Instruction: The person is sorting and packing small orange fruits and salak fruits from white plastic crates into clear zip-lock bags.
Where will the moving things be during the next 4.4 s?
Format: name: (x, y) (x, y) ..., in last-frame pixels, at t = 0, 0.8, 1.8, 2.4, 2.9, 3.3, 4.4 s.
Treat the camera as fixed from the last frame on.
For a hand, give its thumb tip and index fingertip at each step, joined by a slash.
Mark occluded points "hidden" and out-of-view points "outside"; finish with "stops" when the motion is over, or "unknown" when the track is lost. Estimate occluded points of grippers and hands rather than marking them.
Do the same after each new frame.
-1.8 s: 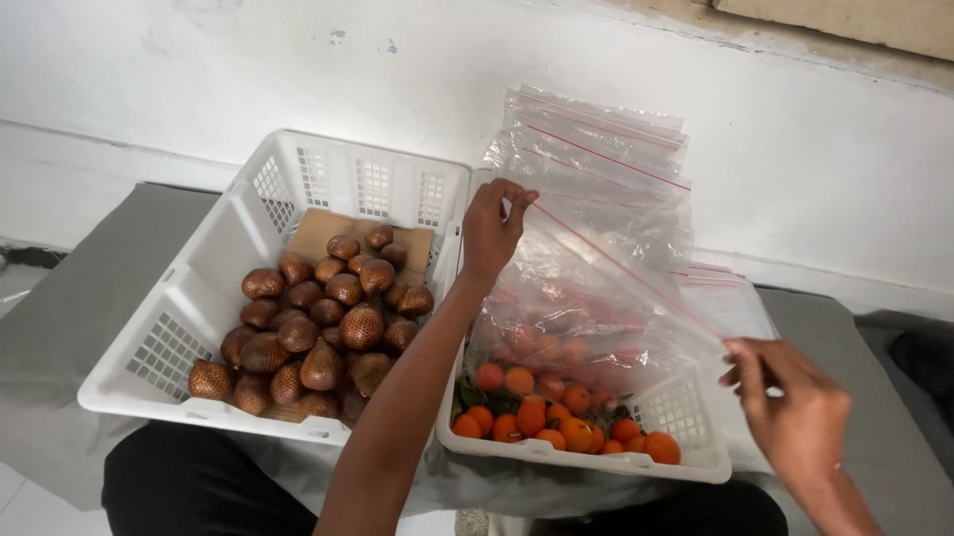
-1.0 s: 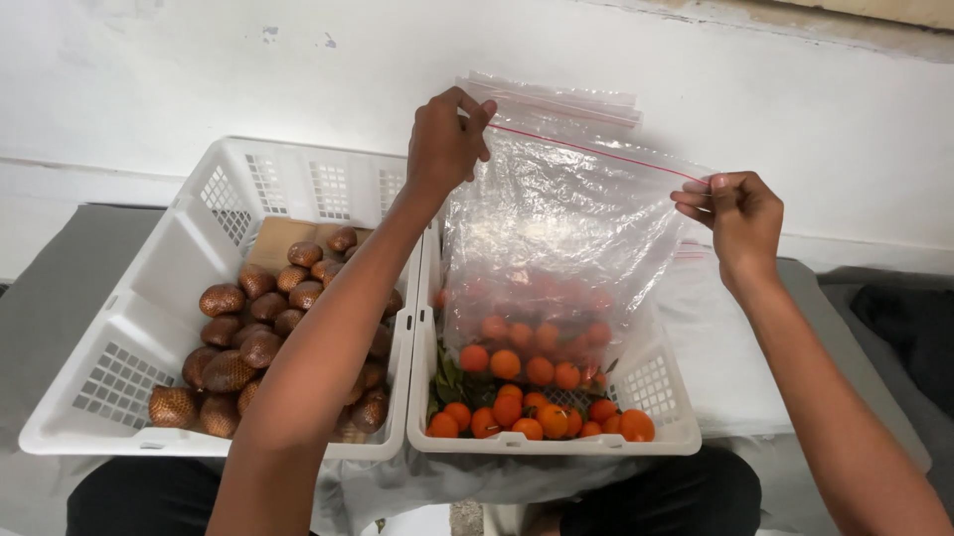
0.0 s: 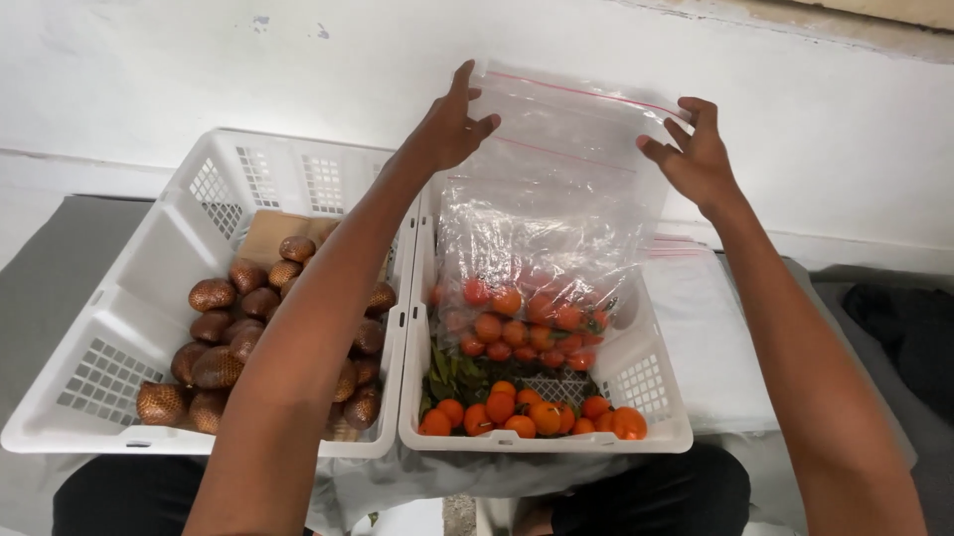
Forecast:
clear zip-lock bag of small oranges: (549, 205) (548, 238) (543, 205) (534, 242) (534, 260) stops
left hand: (494, 119)/(467, 64) (540, 334)/(548, 318) (540, 229)/(539, 176) (545, 216)/(544, 184) (550, 225)/(546, 193) (488, 174)/(440, 143) (458, 147)/(455, 148)
right hand: (643, 143)/(684, 103) (643, 336)/(636, 314) (565, 224)/(595, 181) (571, 214)/(594, 187) (531, 250)/(545, 209) (575, 227)/(616, 187) (647, 191)/(649, 186)

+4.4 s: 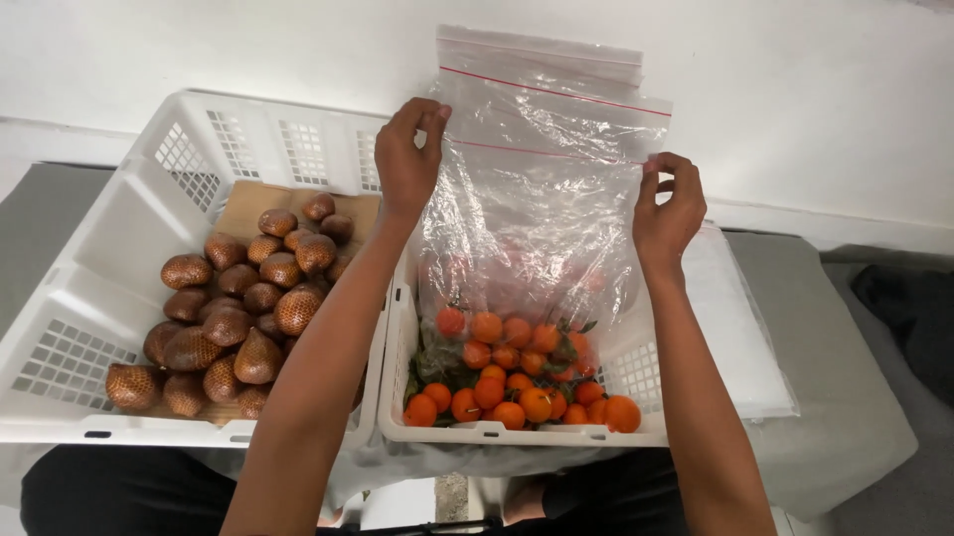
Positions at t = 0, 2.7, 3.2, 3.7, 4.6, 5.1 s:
clear zip-lock bag of small oranges: (529, 246) hidden hidden (739, 405) (642, 287) (551, 161)
clear zip-lock bag of small oranges: (540, 176) hidden hidden (509, 200) stops

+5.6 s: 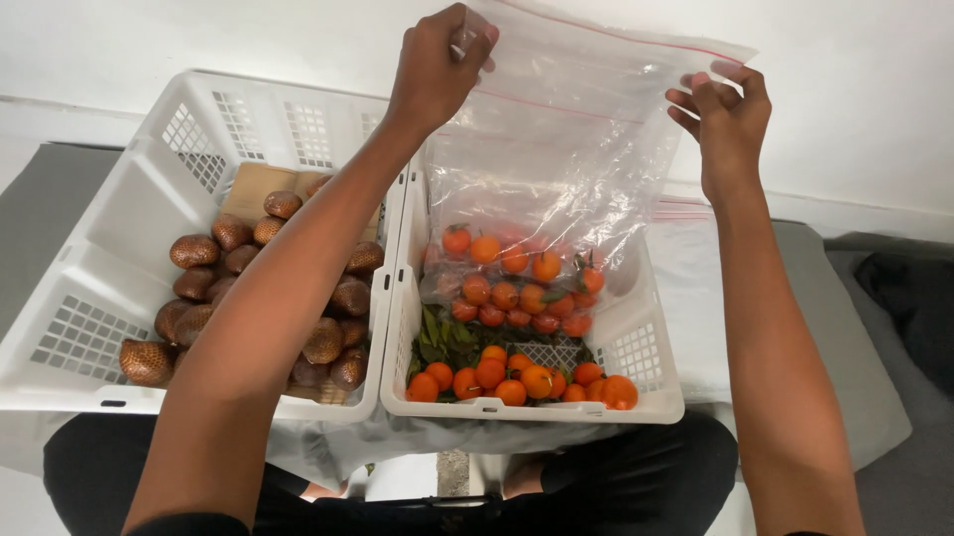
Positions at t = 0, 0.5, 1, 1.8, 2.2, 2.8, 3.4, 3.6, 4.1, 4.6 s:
clear zip-lock bag of small oranges: (552, 156) (539, 173) (531, 150) (509, 120) (507, 142) (498, 169) stops
clear zip-lock bag with red seal: (693, 298) (693, 298) (693, 298) (693, 298) (693, 298) (693, 298) (713, 305) (703, 303) (328, 208) (306, 292)
left hand: (489, 41)/(490, 47) (474, 66)/(492, 50) (525, 9)/(524, 31) outside (457, 77)/(432, 20) (550, 267)/(570, 226) (549, 277)/(546, 265) (557, 270)/(551, 272) (421, 138)/(536, 120) (387, 112)/(447, 122)
right hand: (702, 88)/(720, 71) (634, 133)/(647, 117) (649, 100)/(660, 116) (672, 39)/(673, 52) (587, 98)/(633, 45) (670, 279)/(705, 253) (726, 314)/(728, 317) (833, 282)/(819, 287) (599, 324)/(570, 270) (500, 249)/(505, 217)

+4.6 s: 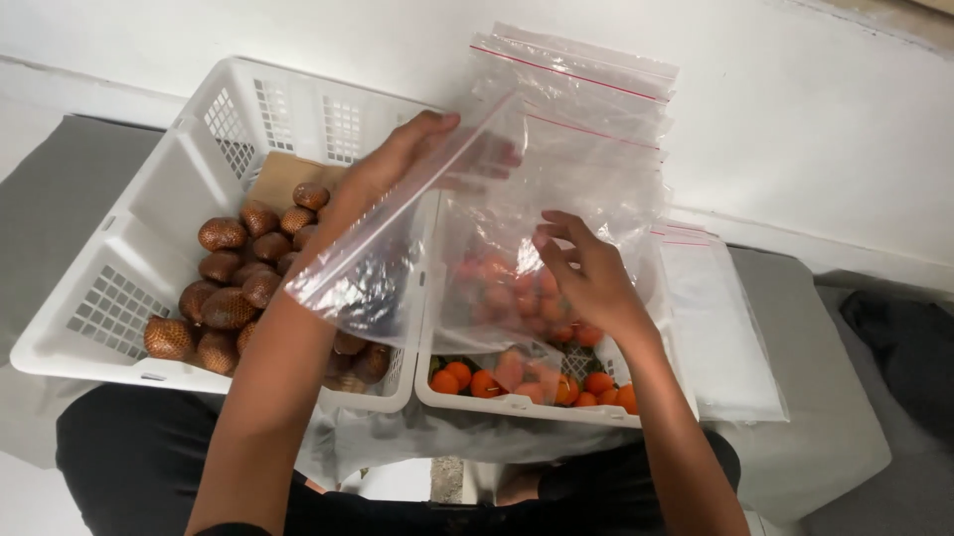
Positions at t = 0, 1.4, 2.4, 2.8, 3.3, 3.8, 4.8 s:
clear zip-lock bag with red seal: (447, 253) (507, 292) (532, 275) (535, 262) (535, 226) (541, 238) (551, 243)
left hand: (452, 114)/(495, 130) (514, 220)/(501, 215) (540, 227)/(566, 188) (538, 202)/(554, 187) (509, 200)/(501, 199) (519, 198)/(510, 192) (519, 211)/(529, 197)
right hand: (542, 248)/(543, 221) (529, 213)/(515, 216) (544, 200)/(570, 220) (573, 194)/(581, 182) (536, 182)/(553, 198) (541, 223)/(540, 180) (543, 203)/(552, 215)

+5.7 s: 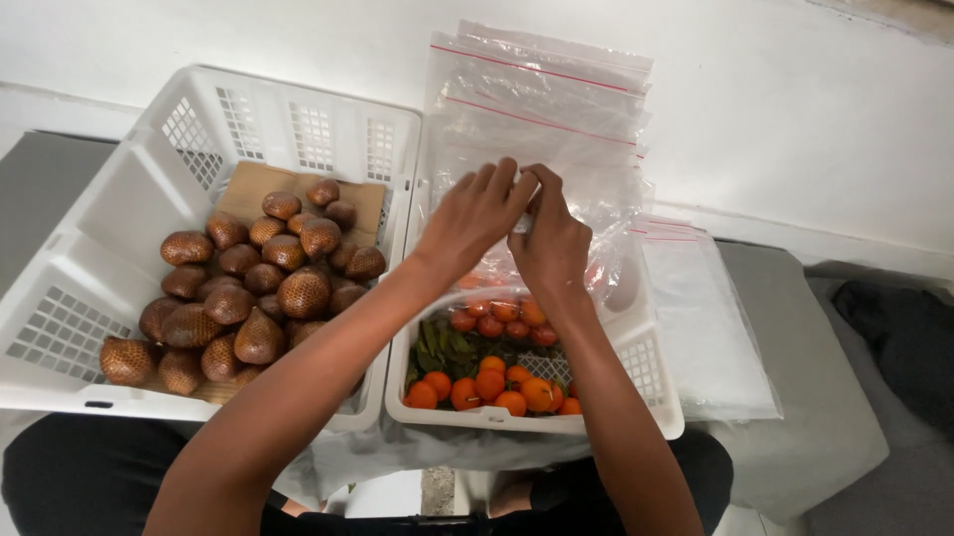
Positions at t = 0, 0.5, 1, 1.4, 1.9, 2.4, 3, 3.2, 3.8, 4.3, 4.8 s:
clear zip-lock bag with red seal: (514, 253) (492, 225) (498, 233) (498, 230) (499, 231) (497, 223) (505, 225) (504, 226) (504, 226) (507, 288) (539, 333)
left hand: (501, 180)/(520, 183) (433, 172)/(436, 158) (422, 180)/(440, 151) (410, 168)/(438, 145) (420, 187)/(435, 147) (422, 189)/(430, 175) (426, 197)/(428, 193) (440, 209)/(444, 178) (446, 209)/(449, 184) (477, 270)/(486, 247) (526, 311)/(506, 298)
right hand: (527, 218)/(537, 169) (558, 200)/(553, 166) (556, 209)/(562, 193) (586, 222)/(580, 203) (586, 215)/(578, 206) (570, 221)/(565, 203) (583, 212)/(579, 204) (582, 212)/(580, 207) (562, 228)/(564, 208) (535, 289)/(538, 279) (570, 334)/(577, 298)

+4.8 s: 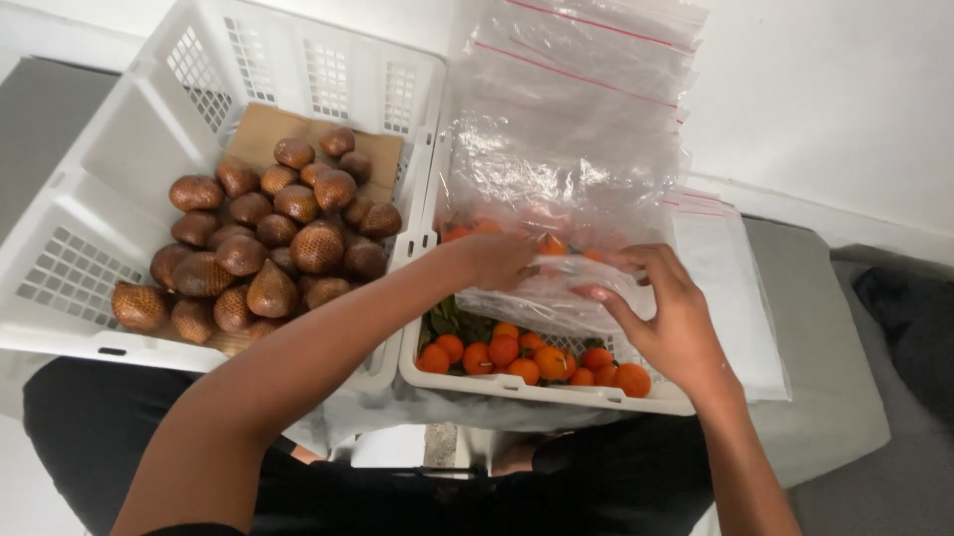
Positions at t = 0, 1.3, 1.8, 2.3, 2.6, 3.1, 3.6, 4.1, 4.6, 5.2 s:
clear zip-lock bag with red seal: (555, 295) (530, 311) (525, 309) (537, 307) (537, 308) (536, 305) (550, 212) (561, 230) (539, 269) (520, 283)
small orange with a leaf: hidden (528, 283) (499, 297) (512, 290) (505, 303) (497, 298) (501, 211) (506, 235) (502, 266) (487, 270)
small orange: (507, 331) (507, 331) (507, 331) (507, 331) (507, 331) (507, 331) (507, 331) (526, 302) (629, 242) (511, 285)
left hand: (540, 272)/(519, 258) (506, 311)/(526, 274) (502, 326)/(515, 275) (527, 299)/(520, 274) (521, 305)/(520, 270) (521, 300)/(522, 264) (523, 194)/(508, 170) (521, 220)/(528, 215) (514, 267)/(523, 248) (505, 272)/(506, 258)
right hand: (591, 297)/(601, 259) (525, 302)/(522, 259) (514, 310)/(513, 284) (527, 312)/(522, 274) (515, 320)/(524, 305) (582, 261)/(568, 256) (555, 310)/(528, 294) (540, 328)/(520, 296) (633, 275)/(623, 226) (522, 291)/(504, 274)

